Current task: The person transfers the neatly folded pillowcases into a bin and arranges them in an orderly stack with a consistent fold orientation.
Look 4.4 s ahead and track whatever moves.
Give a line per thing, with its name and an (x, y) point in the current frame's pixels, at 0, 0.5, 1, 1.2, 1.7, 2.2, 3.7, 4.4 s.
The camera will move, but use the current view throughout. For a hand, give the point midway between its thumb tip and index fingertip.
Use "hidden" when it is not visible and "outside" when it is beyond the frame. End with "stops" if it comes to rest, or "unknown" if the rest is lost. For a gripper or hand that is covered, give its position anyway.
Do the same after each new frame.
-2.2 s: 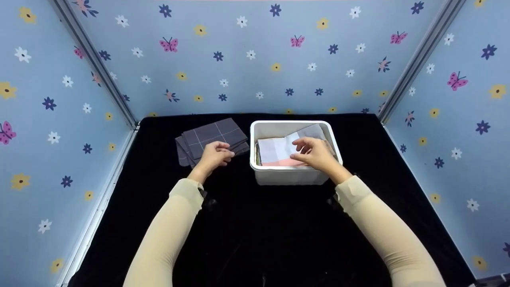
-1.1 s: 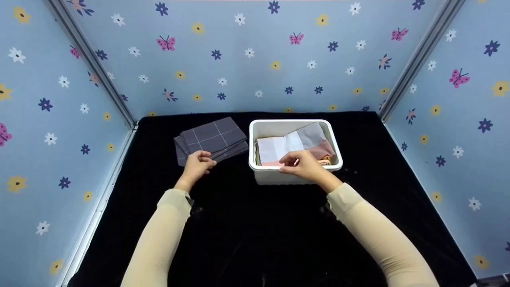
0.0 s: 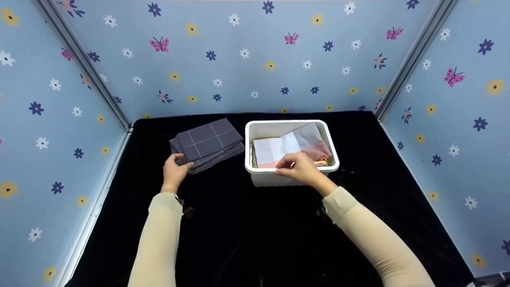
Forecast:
left hand: (182, 156) (177, 156) (176, 156) (178, 156) (184, 155) (184, 154) (187, 145) (180, 138)

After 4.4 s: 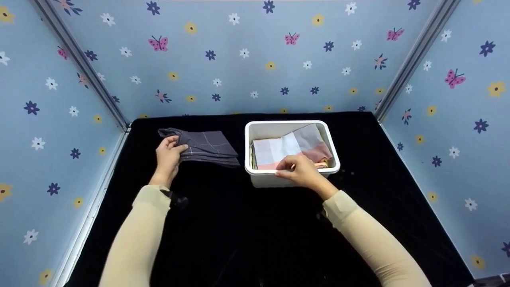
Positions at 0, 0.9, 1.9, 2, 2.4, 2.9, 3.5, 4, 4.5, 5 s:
dark gray checked folded pillowcase: (202, 147) (198, 169) (197, 177) stops
left hand: (179, 138) (172, 165) (167, 163) (168, 161) (169, 158) (163, 161) (162, 163) (165, 163) stops

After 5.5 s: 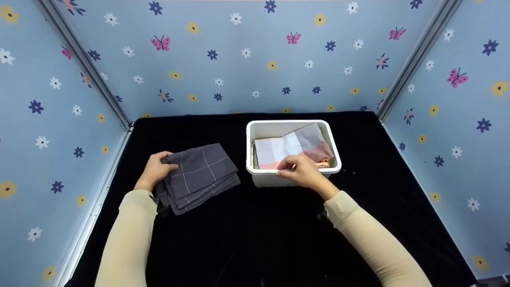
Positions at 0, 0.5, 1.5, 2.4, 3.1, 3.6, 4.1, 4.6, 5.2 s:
dark gray checked folded pillowcase: (198, 175) (197, 171) (185, 157) (182, 153) (193, 156) (205, 152) (220, 151) (240, 152) (256, 157)
left hand: (172, 158) (173, 148) (170, 130) (167, 123) (180, 125) (183, 120) (191, 119) (204, 129) (218, 141)
right hand: (272, 168) (272, 167) (272, 167) (265, 156) (248, 147) (244, 154) (256, 148) (269, 140) (278, 136)

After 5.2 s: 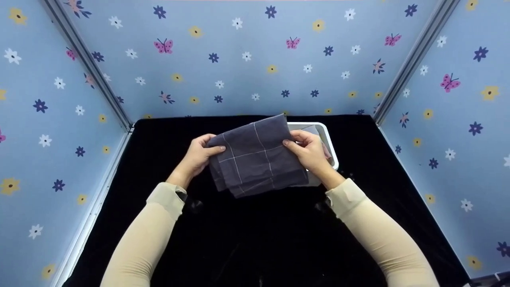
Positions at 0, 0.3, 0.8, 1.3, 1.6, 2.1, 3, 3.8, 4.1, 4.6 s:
dark gray checked folded pillowcase: (256, 157) (261, 158) (264, 159) (263, 156) (263, 153) (265, 148) (277, 132) (288, 131) (289, 136) (290, 141)
left hand: (219, 141) (220, 148) (228, 161) (227, 158) (224, 150) (225, 136) (238, 117) (252, 114) (253, 119) (255, 124)
right hand: (278, 137) (278, 135) (278, 134) (281, 132) (286, 130) (292, 127) (307, 119) (315, 118) (314, 124) (316, 131)

